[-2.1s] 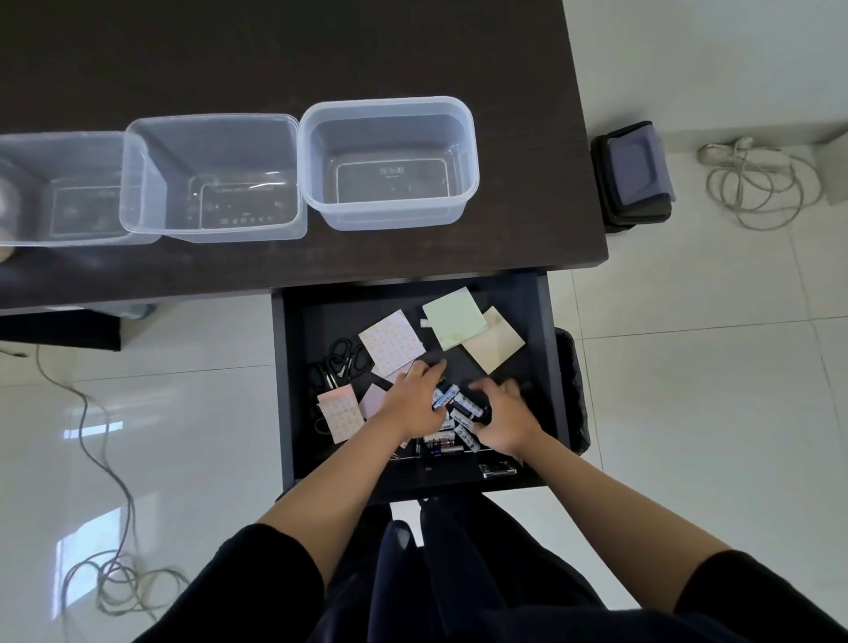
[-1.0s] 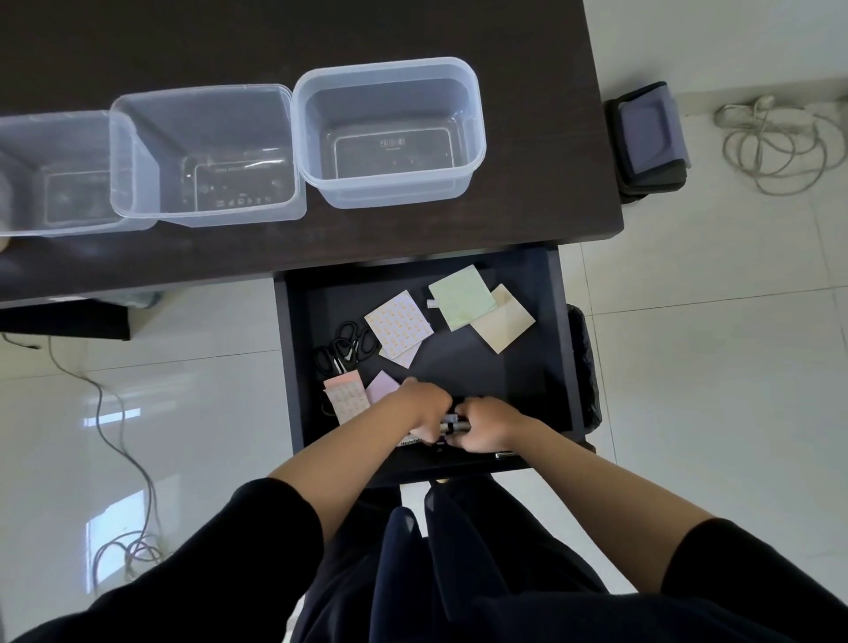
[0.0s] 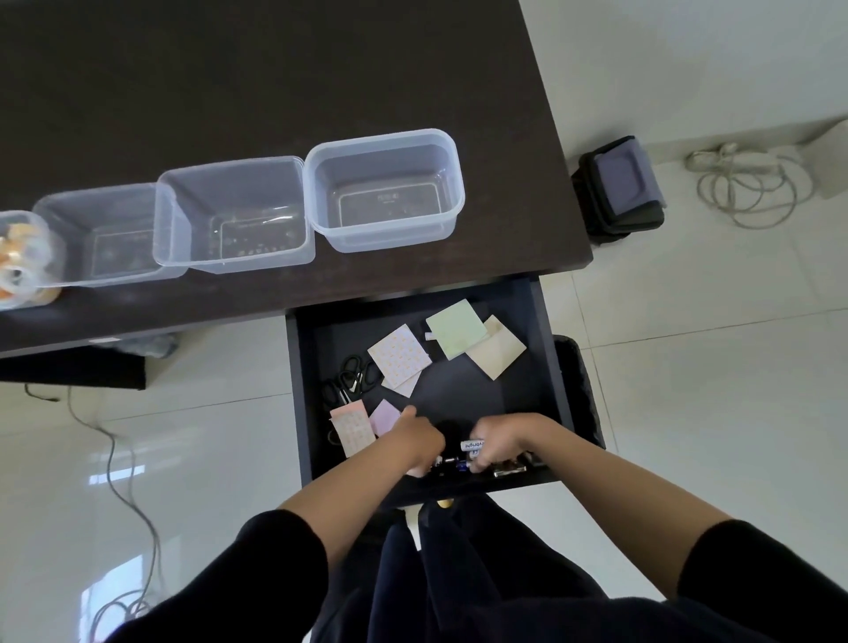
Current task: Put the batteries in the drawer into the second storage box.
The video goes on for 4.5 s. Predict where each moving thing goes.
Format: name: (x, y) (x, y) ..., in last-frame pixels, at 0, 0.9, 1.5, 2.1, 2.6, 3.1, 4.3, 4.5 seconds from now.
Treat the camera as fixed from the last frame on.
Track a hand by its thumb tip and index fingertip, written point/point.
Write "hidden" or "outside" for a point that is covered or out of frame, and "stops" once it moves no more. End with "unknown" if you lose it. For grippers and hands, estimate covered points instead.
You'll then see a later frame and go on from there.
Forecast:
handful of white batteries: (436, 459) (427, 424) (264, 359) (77, 221) (102, 237) (97, 255) stops
handful of white batteries: (473, 448) (474, 419) (305, 331) (104, 225) (135, 241) (146, 250) stops
yellow sticky note pad: (496, 347) (496, 347) (496, 347) (496, 347) (496, 347) (496, 347) (496, 347) (512, 340)
left hand: (412, 455)/(423, 452) (429, 423)/(427, 421) (259, 358)/(268, 359) (46, 224)/(64, 226) (68, 240)/(84, 205) (162, 325)/(174, 311) (418, 408)/(429, 360) (418, 399)/(425, 354)
right hand: (472, 470)/(485, 461) (468, 434)/(469, 435) (278, 343)/(287, 347) (89, 235)/(79, 232) (119, 231)/(107, 205) (186, 327)/(177, 320) (452, 372)/(442, 330) (459, 361)/(455, 333)

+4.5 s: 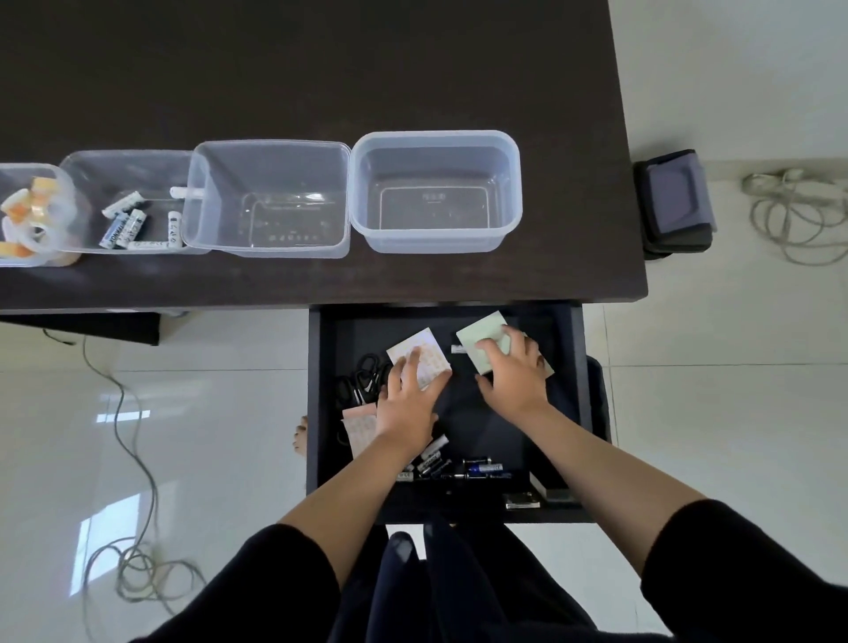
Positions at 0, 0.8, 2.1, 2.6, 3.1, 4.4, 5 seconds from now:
handful of mixed batteries: (432, 456) (432, 456) (434, 476) (430, 476) (409, 442) (124, 207) hidden
handful of dark batteries: (482, 468) (482, 468) (459, 471) (451, 472) (436, 432) (130, 203) hidden
green sticky note pad: (485, 338) (517, 369) stops
yellow sticky note pad: (541, 363) (530, 391) stops
square patterned sticky note pad: (419, 357) (395, 347) stops
left hand: (434, 410)/(447, 364) (429, 413)/(432, 388) (428, 479)/(440, 475) (424, 480)/(437, 472) (406, 448)/(421, 436) (97, 207)/(118, 183) (102, 248)/(114, 237)
right hand: (481, 376)/(481, 346) (489, 424)/(485, 401) (463, 477)/(451, 472) (453, 480)/(452, 482) (445, 434)/(445, 436) (130, 204)/(132, 191) (142, 250)/(125, 239)

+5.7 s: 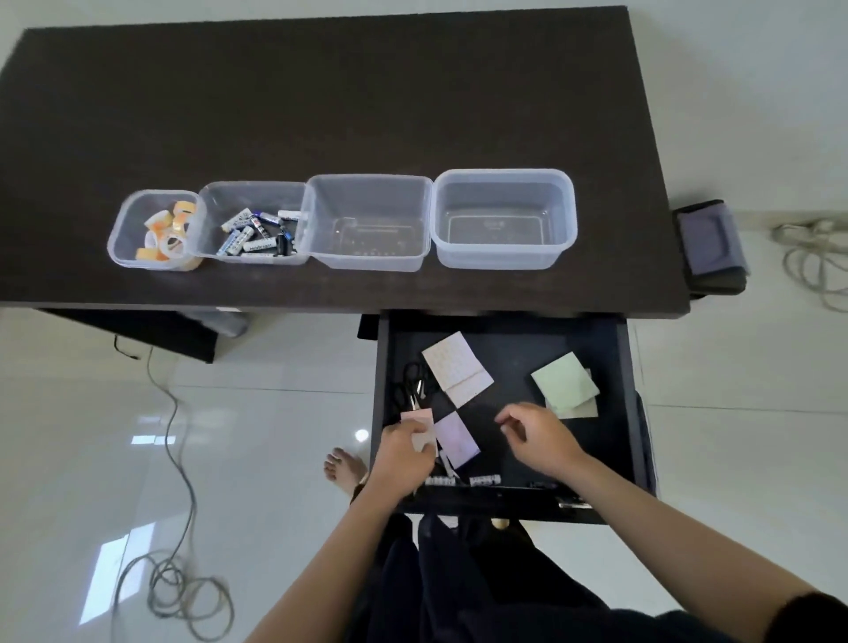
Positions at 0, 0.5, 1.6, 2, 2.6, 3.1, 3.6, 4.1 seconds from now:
white batteries: (440, 480) (440, 480) (452, 474) (446, 478) (445, 480) (426, 430) (295, 277) (224, 219)
white and black batteries: (485, 480) (485, 480) (481, 481) (472, 481) (467, 483) (465, 439) (345, 292) (261, 227)
pink sticky note pad with orange edge: (419, 427) (444, 425) (482, 419) stops
left hand: (429, 440)/(424, 425) (449, 445)/(443, 429) (444, 477)/(454, 473) (450, 481)/(451, 481) (452, 484)/(453, 481) (430, 431)/(438, 436) (295, 280)/(304, 267) (225, 217)/(233, 223)
right hand: (506, 427)/(497, 424) (555, 470)/(542, 472) (498, 481)/(486, 476) (487, 480)/(480, 480) (476, 481)/(475, 482) (469, 443)/(464, 444) (348, 294)/(340, 301) (253, 232)/(243, 237)

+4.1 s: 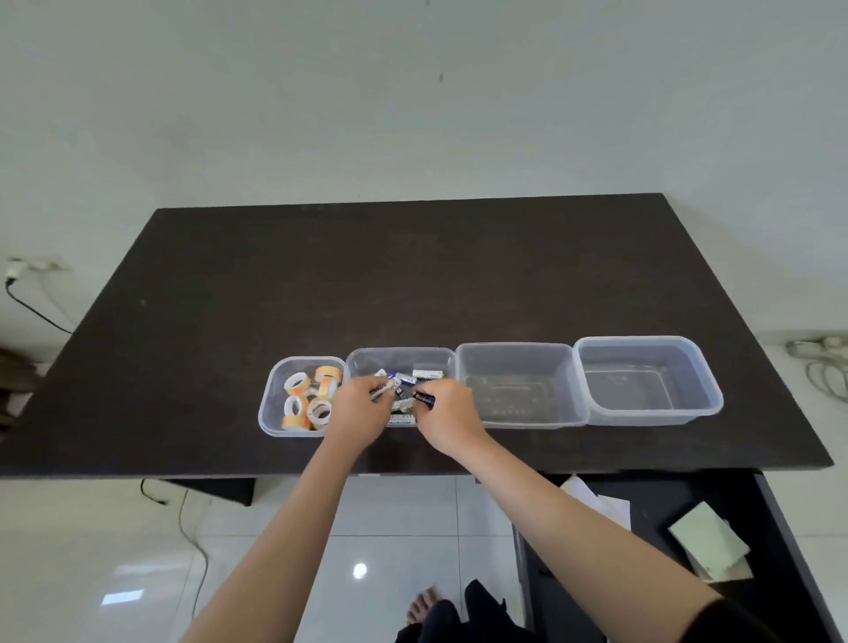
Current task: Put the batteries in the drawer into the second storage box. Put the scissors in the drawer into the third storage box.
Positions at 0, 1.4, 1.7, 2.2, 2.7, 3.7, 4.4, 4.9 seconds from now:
bunch of small black scissors: hidden hidden hidden (590, 595) (600, 624) (560, 565) (502, 374) (512, 395)
large black-handled scissors: (598, 586) (598, 586) (598, 586) (627, 621) (649, 618) (648, 561) (617, 415) (587, 399)
left hand: (388, 388)/(388, 390) (603, 562)/(573, 513) (594, 573)/(561, 512) (604, 611)/(581, 570) outside/(593, 580) (567, 574)/(565, 548) (498, 375)/(502, 351) (506, 385)/(497, 353)
right hand: (423, 404)/(410, 408) (664, 571)/(652, 529) (683, 564)/(677, 516) (644, 619)/(622, 579) (676, 621)/(667, 603) (664, 572)/(663, 561) (634, 411)/(645, 414) (593, 385)/(599, 390)

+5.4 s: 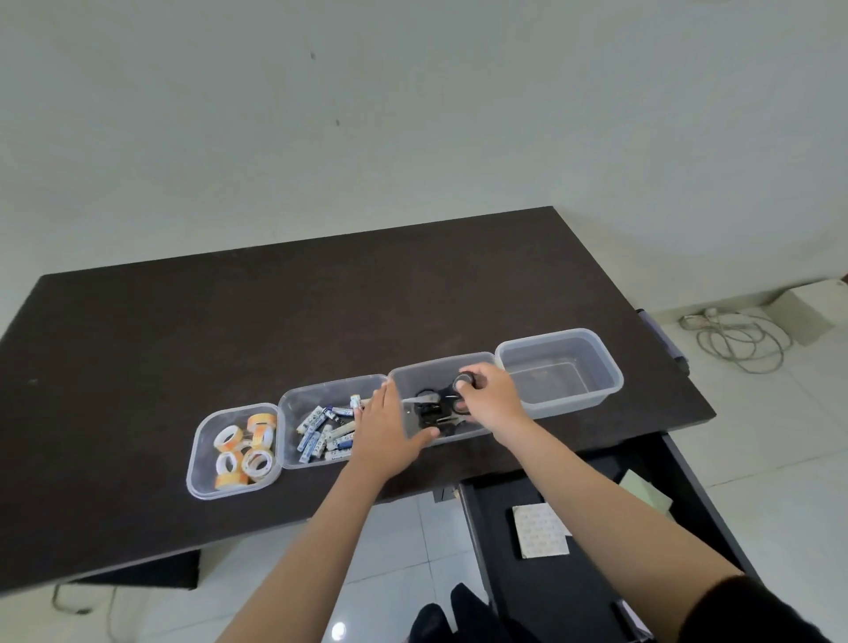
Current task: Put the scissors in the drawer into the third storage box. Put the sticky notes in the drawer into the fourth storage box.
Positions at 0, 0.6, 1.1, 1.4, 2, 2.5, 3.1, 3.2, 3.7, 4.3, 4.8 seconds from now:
green sticky note pad: (644, 493) (644, 493) (644, 493) (642, 501) (631, 533) (632, 543) (599, 505) (603, 504) (619, 524) (623, 548) (614, 537)
square patterned sticky note pad: (541, 530) (541, 530) (541, 530) (551, 528) (557, 562) (571, 564) (594, 523) (598, 522) hidden hidden hidden
left hand: (439, 425)/(393, 374) (448, 429)/(418, 388) (565, 527)/(544, 486) (565, 553)/(536, 507) (558, 575)/(537, 551) (568, 568)/(567, 553) (613, 539)/(601, 500) (618, 537)/(606, 498) (607, 523)/(580, 488) (602, 547)/(611, 536) (613, 566)/(603, 512)
right hand: (462, 381)/(459, 373) (501, 401)/(492, 387) (619, 507)/(607, 497) (656, 530)/(645, 503) (643, 550)/(640, 528) (630, 545)/(626, 531) (616, 505)/(613, 502) (616, 503)/(620, 500) (632, 522)/(634, 511) (639, 547)/(619, 521) (627, 527)/(614, 505)

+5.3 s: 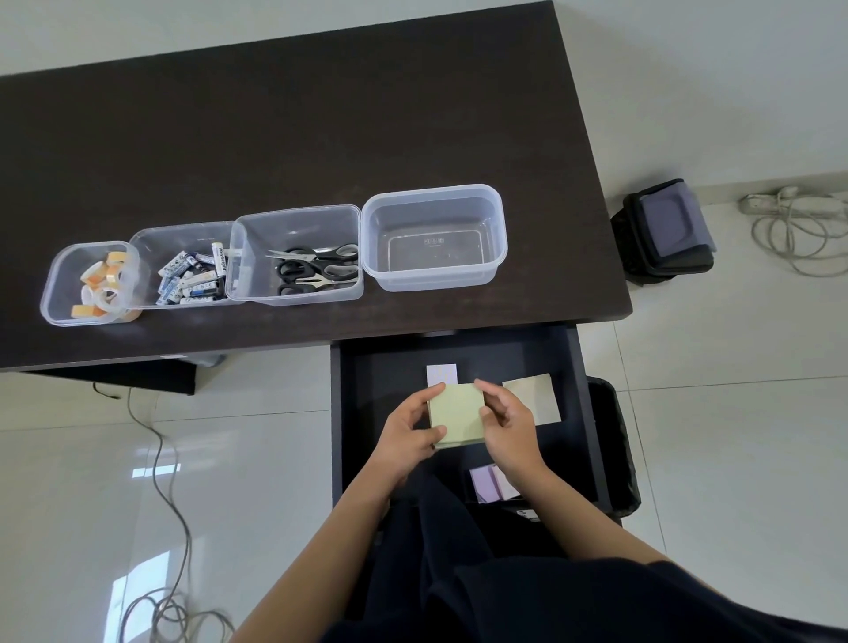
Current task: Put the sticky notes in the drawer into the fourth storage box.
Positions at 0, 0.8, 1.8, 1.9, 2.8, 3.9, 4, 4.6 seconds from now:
green sticky note pad: (457, 414) (442, 430) (425, 445) (425, 441) (441, 416) (438, 423) (435, 431) (427, 455)
yellow sticky note pad: (534, 399) (520, 399) (481, 400) (482, 398) (465, 404) (441, 416) (436, 426) (426, 450)
left hand: (445, 432)/(448, 389) (430, 455)/(432, 405) (413, 472)/(414, 423) (412, 468)/(414, 419) (436, 449)/(429, 386) (433, 433)/(429, 394) (427, 440)/(423, 399) (418, 479)/(414, 423)
right hand: (485, 411)/(474, 383) (510, 424)/(513, 401) (494, 415)/(498, 378) (495, 395)/(504, 362) (470, 398)/(489, 369) (453, 422)/(455, 383) (475, 423)/(466, 401) (526, 478)/(515, 458)

